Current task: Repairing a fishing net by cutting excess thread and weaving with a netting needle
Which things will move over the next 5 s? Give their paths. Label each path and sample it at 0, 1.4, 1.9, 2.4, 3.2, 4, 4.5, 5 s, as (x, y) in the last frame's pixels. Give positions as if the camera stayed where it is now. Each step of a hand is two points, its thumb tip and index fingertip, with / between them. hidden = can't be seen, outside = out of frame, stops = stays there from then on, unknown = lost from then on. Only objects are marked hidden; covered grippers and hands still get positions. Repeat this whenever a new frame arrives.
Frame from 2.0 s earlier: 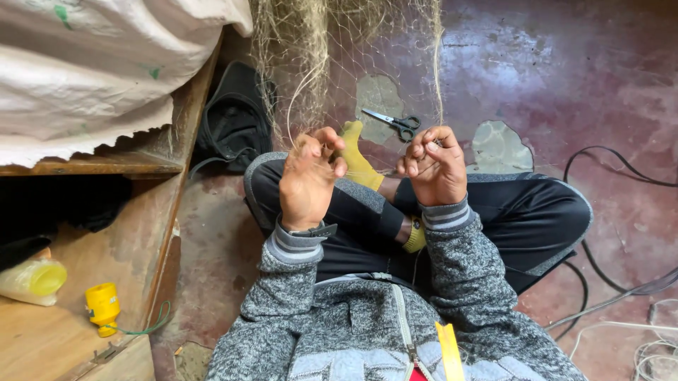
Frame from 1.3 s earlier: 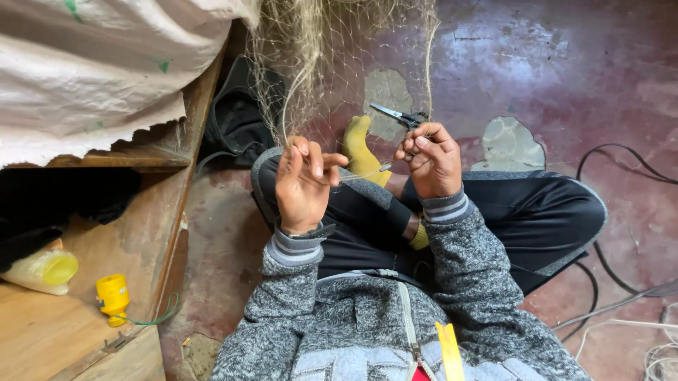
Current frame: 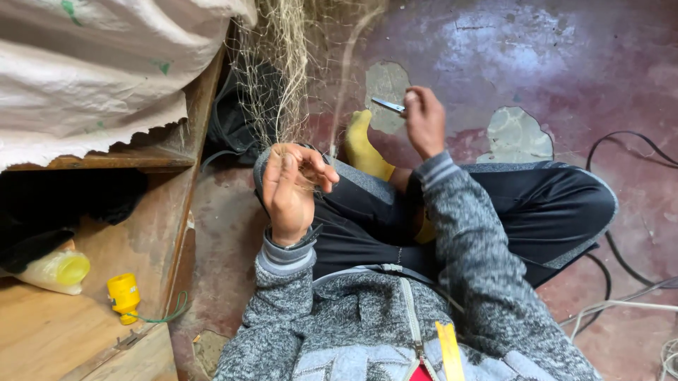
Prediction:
black-handled scissors: (397, 108) (344, 155) (340, 152) (341, 152) (373, 209) (337, 210) (336, 211) (358, 191)
pale mesh fishing net: (284, 69) (271, 80) (274, 80) (276, 79) (269, 87) (276, 90) stops
left hand: (287, 154)/(299, 158) (272, 164)/(284, 168) (274, 167)/(288, 171) (276, 170)/(290, 174) (268, 169)/(280, 173) (275, 174)/(286, 178) (275, 176)/(287, 182) (284, 168)/(288, 141)
right hand: (410, 96)/(407, 92) (367, 182)/(345, 149) (362, 178)/(341, 143) (362, 177)/(341, 144) (384, 232)/(354, 203) (356, 241)/(337, 207) (354, 243)/(337, 209) (384, 226)/(362, 191)

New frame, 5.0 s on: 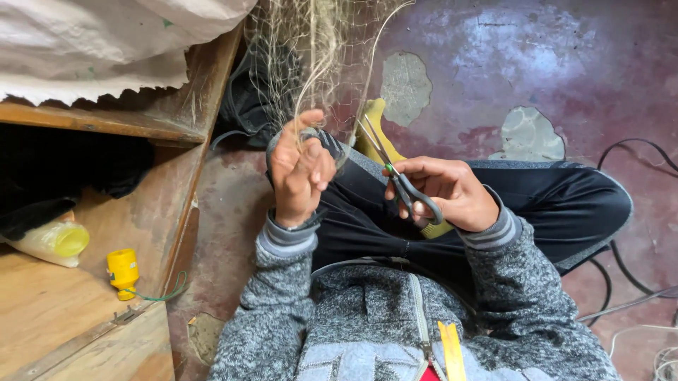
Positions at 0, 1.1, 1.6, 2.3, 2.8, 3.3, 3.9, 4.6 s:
black-handled scissors: (392, 171) (392, 185) (391, 185) (404, 137) (438, 160) (416, 164) (375, 146) (402, 163)
pale mesh fishing net: (316, 58) (305, 54) (302, 51) (319, 46) (313, 38) (300, 45) (335, 46) (335, 44)
left hand: (316, 144)/(320, 117) (312, 130)/(327, 116) (301, 131)/(302, 104) (316, 128)/(329, 113) (313, 124)/(324, 142) (303, 148)/(312, 163) (311, 170)/(309, 187) (345, 132)/(356, 105)
right hand: (414, 210)/(391, 174) (409, 222)/(390, 184) (407, 223)/(390, 186) (432, 182)/(394, 138) (459, 215)/(428, 162) (433, 210)/(412, 165) (397, 198)/(364, 139) (416, 220)/(393, 161)

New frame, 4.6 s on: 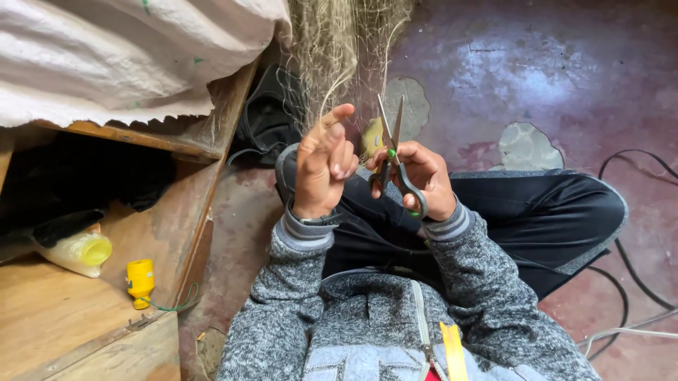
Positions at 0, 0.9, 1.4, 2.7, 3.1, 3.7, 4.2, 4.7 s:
black-handled scissors: (392, 156) (405, 166) (374, 169) (371, 163) (374, 161) (376, 165) (438, 128) (449, 135)
pale mesh fishing net: (331, 55) (313, 63) (320, 65) (315, 66) (318, 67) (321, 65) (320, 59) (333, 46)
left hand: (341, 129)/(351, 108) (324, 149)/(344, 137) (311, 159)/(348, 139) (302, 165)/(342, 136) (300, 166)/(340, 134) (290, 161)/(338, 136) (302, 167)/(333, 127) (318, 149)/(322, 145)
right hand: (406, 206)/(385, 156) (392, 182)/(413, 146) (380, 193)/(377, 162) (386, 175)/(375, 155) (391, 172)/(378, 154) (395, 178)/(380, 161) (442, 146)/(448, 140) (374, 123)/(367, 117)

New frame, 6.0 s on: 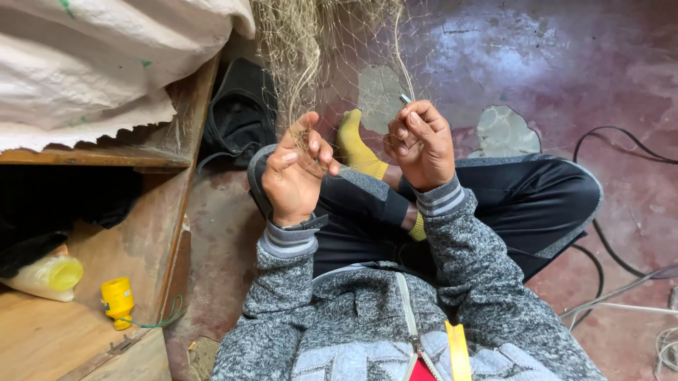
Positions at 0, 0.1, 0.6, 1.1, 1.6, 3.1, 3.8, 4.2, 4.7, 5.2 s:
black-handled scissors: hidden hidden hidden hidden hidden (402, 122) (378, 176) (351, 173) (346, 173) (344, 176)
pale mesh fishing net: (312, 53) (315, 51) (305, 53) (305, 57) (303, 59) (275, 74) (272, 75) (267, 79) stops
left hand: (296, 152)/(314, 113) (315, 148)/(320, 116) (297, 127)/(313, 128) (297, 126)/(315, 122) (318, 135)/(331, 131) (296, 152)/(308, 142) (303, 151)/(310, 136) stops
right hand: (411, 117)/(405, 114) (408, 119)/(402, 116) (410, 119)/(406, 116) (413, 123)/(407, 120) (406, 118)/(402, 115) (398, 133)/(407, 126) (392, 206)/(386, 167) (387, 200)/(367, 169) (388, 197)/(362, 169) (382, 198)/(361, 174)

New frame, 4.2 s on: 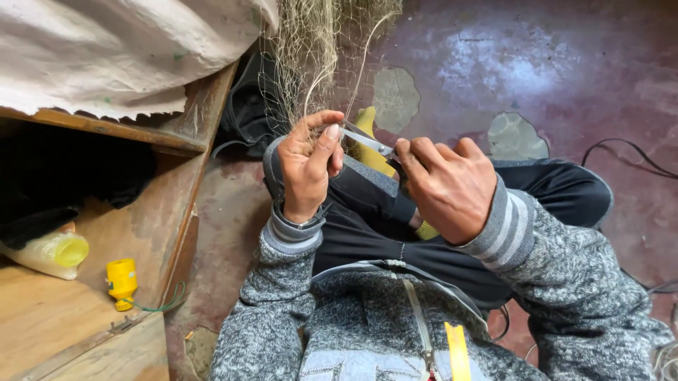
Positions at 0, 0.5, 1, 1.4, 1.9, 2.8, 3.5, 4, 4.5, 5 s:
black-handled scissors: (382, 150) (378, 149) (376, 150) (380, 150) (438, 107) (442, 126) stops
pale mesh fishing net: (310, 55) (312, 55) (313, 56) (312, 52) (296, 49) (311, 46) (325, 47) (301, 59) (286, 66) (300, 58)
yellow netting needle: (458, 351) (458, 351) (458, 351) (458, 351) (458, 351) (439, 170) (408, 128) (360, 135) (362, 136) (356, 122)
left hand: (335, 128)/(340, 115) (336, 130)/(341, 117) (337, 130)/(342, 117) (336, 131)/(341, 115) (307, 127)/(310, 108) (313, 123)/(322, 123) (329, 127)/(338, 122) (303, 136)/(313, 137) (293, 140)/(303, 141) (305, 140)/(315, 141)
right hand: (415, 179)/(401, 146) (419, 173)/(397, 144) (414, 173)/(396, 149) (415, 176)/(400, 152) (449, 126)/(446, 117) (453, 162)/(446, 175) (419, 110)/(404, 109) (333, 132)/(323, 120) (318, 130)/(306, 112) (331, 119)/(326, 108)

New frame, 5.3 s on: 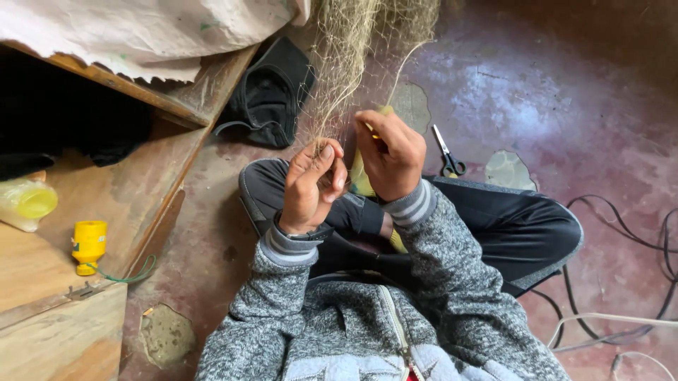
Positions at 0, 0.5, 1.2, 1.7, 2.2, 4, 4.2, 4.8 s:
pale mesh fishing net: (344, 58) (350, 67) (346, 71) (343, 84) (324, 133) (333, 121) (339, 126) (322, 119)
yellow netting needle: (376, 134) (378, 171) (385, 170) (382, 140) (344, 101) (524, 102) (448, 124) (371, 181)
left hand: (330, 148)/(339, 152) (333, 153)/(342, 157) (333, 164)/(338, 163) (336, 159)/(347, 145) (322, 161)/(306, 123) (299, 182)/(305, 185) (305, 184)/(311, 175) (310, 162)/(319, 160)
right hand: (357, 121)/(356, 116) (361, 154)/(360, 155) (368, 156)/(368, 152) (397, 134)/(385, 137) (334, 105)/(332, 93) (581, 113)/(535, 128) (479, 114)/(486, 106) (368, 174)/(363, 185)

